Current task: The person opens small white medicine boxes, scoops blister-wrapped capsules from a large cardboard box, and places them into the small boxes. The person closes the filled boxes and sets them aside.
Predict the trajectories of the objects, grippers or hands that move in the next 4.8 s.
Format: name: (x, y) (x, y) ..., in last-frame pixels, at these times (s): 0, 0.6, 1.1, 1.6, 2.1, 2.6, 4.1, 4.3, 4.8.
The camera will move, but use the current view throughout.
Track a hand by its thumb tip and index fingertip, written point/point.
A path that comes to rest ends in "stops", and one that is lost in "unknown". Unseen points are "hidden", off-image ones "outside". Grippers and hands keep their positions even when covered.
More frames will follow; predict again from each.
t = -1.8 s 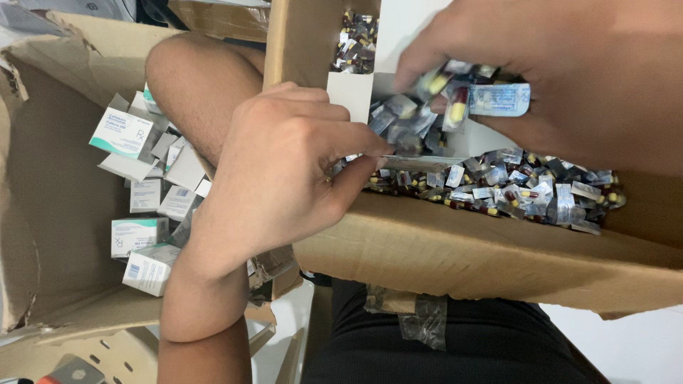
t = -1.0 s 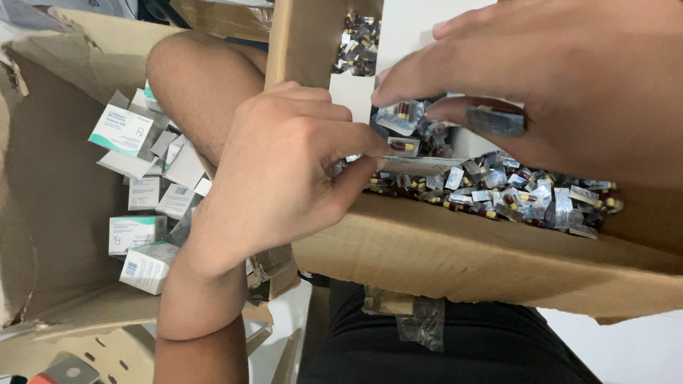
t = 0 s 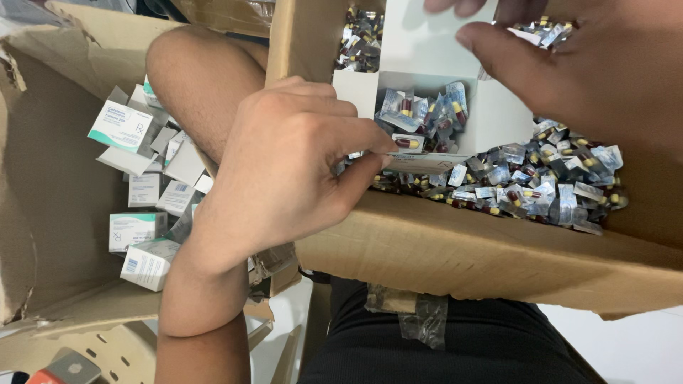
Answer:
small white and teal medicine box: (426, 119) (426, 118) (421, 109) (419, 108) (413, 109) (419, 120) (401, 58) (418, 4) outside
handful of blister-wrapped capsules: hidden hidden hidden hidden (525, 15) (493, 35) hidden hidden hidden
left hand: (373, 155)/(379, 154) (376, 157)/(376, 157) (372, 152)/(372, 151) (375, 150)/(372, 148) (364, 152)/(366, 150) (367, 160)/(373, 155) (362, 131)/(363, 113) (369, 134)/(320, 75) (367, 137)/outside
right hand: (466, 40)/(470, 17) (494, 36)/(495, 22) (450, 204)/(437, 160) (499, 138)/(505, 114) (518, 41)/(512, 28) (483, 55)/(463, 31) (430, 135)/outside (425, 84)/outside (431, 27)/outside

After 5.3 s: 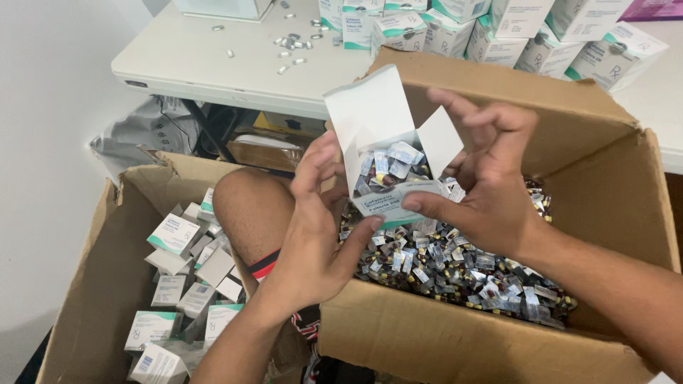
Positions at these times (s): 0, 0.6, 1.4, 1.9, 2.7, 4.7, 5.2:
small white and teal medicine box: (395, 176) (403, 184) (398, 192) (404, 193) (405, 196) hidden hidden
left hand: (379, 217)/(334, 142) (387, 243)/(364, 168) (378, 240)/(362, 160) (382, 244)/(373, 175) (383, 245)/(378, 193) (390, 238)/(352, 151) (225, 214)/(186, 182)
right hand: (412, 195)/(460, 125) (421, 206)/(448, 171) (423, 185)/(424, 176) (424, 191)/(431, 176) (417, 215)/(424, 186) unknown

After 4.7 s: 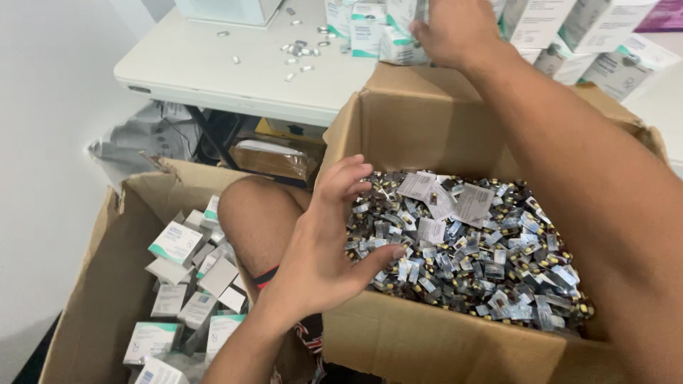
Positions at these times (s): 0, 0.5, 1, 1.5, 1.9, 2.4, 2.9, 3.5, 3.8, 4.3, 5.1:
small white and teal medicine box: hidden hidden (194, 236) (193, 218) (337, 182) (391, 187) (407, 206) (401, 209) (402, 209) (398, 207) (394, 196)
left hand: (401, 248)/(367, 162) (235, 220)/(198, 188) (206, 267)/(178, 228) (219, 254)/(150, 213) (347, 216)/(268, 171) (403, 235)/(349, 164) (389, 251)/(383, 181) (394, 252)/(379, 176) (379, 248)/(382, 181) (383, 243)/(383, 180) (403, 237)/(366, 144)

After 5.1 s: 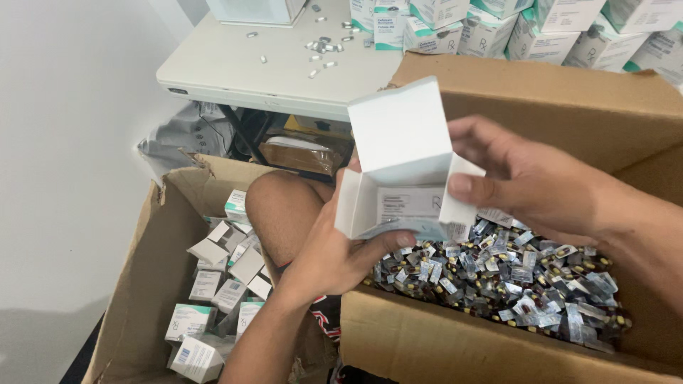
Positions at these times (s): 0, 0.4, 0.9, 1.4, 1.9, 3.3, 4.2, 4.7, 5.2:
small white and teal medicine box: (406, 197) (421, 212) (436, 214) (436, 204) (431, 210) (418, 218) (417, 219) (420, 223) (412, 227)
handful of blister-wrapped capsules: hidden hidden hidden hidden hidden hidden (489, 161) (456, 201) hidden
left hand: (414, 240)/(375, 145) (411, 255)/(405, 179) (421, 250)/(400, 172) (434, 263)/(422, 199) (415, 253)/(415, 231) (392, 252)/(424, 242) (393, 262)/(423, 251) (400, 265)/(426, 257) (397, 266)/(424, 259)
right hand: (458, 189)/(438, 145) (477, 246)/(430, 182) (464, 257)/(430, 197) (452, 250)/(422, 174) (444, 247)/(419, 160) (431, 303)/(416, 269) (471, 203)/(444, 169) (437, 172)/(418, 149) (486, 193)/(497, 194)

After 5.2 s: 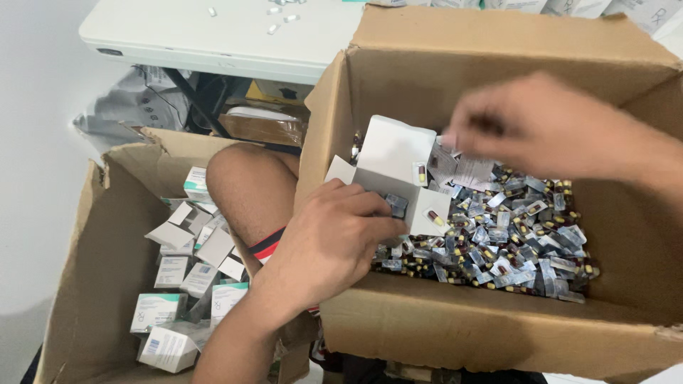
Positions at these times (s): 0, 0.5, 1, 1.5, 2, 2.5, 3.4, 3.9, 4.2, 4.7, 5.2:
small white and teal medicine box: (384, 197) (405, 200) (383, 185) (387, 193) (386, 191) (377, 185) (378, 192) stops
handful of blister-wrapped capsules: hidden hidden (495, 86) (435, 51) (429, 113) hidden hidden hidden hidden hidden hidden
handful of blister-wrapped capsules: hidden hidden hidden hidden hidden hidden (483, 187) (425, 79) (399, 77) hidden hidden
right hand: (460, 153)/(471, 154) (459, 279)/(447, 247) (472, 142)/(465, 111) (377, 103)/(389, 73) (357, 34)/(371, 64) (455, 187)/(506, 187) (463, 219)/(438, 201) (388, 129)/(363, 102) (373, 134)/(357, 114) (365, 140)/(347, 132) (452, 272)/(433, 205)

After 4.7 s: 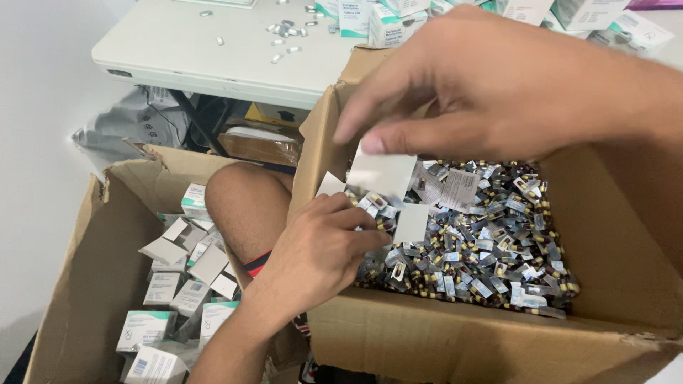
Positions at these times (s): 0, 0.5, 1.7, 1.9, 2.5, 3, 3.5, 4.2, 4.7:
small white and teal medicine box: (374, 211) (372, 208) (369, 204) (368, 203) (367, 201) (377, 187) (393, 176) (395, 193) (387, 193)
handful of blister-wrapped capsules: hidden (450, 262) (368, 153) (368, 188) hidden hidden hidden hidden hidden
left hand: (359, 254)/(384, 239) (361, 251)/(386, 238) (355, 256)/(382, 241) (355, 255)/(379, 242) (353, 256)/(379, 239) (365, 250)/(392, 229) (389, 229)/(319, 129) (384, 223)/(333, 140) (385, 223)/(321, 150)
right hand: (367, 161)/(350, 153) (440, 288)/(423, 224) (357, 153)/(324, 125) (354, 147)/(308, 110) (353, 140)/(311, 96) (428, 246)/(417, 163) (433, 216)/(421, 166) (421, 227)/(444, 146) (421, 226)/(406, 182)

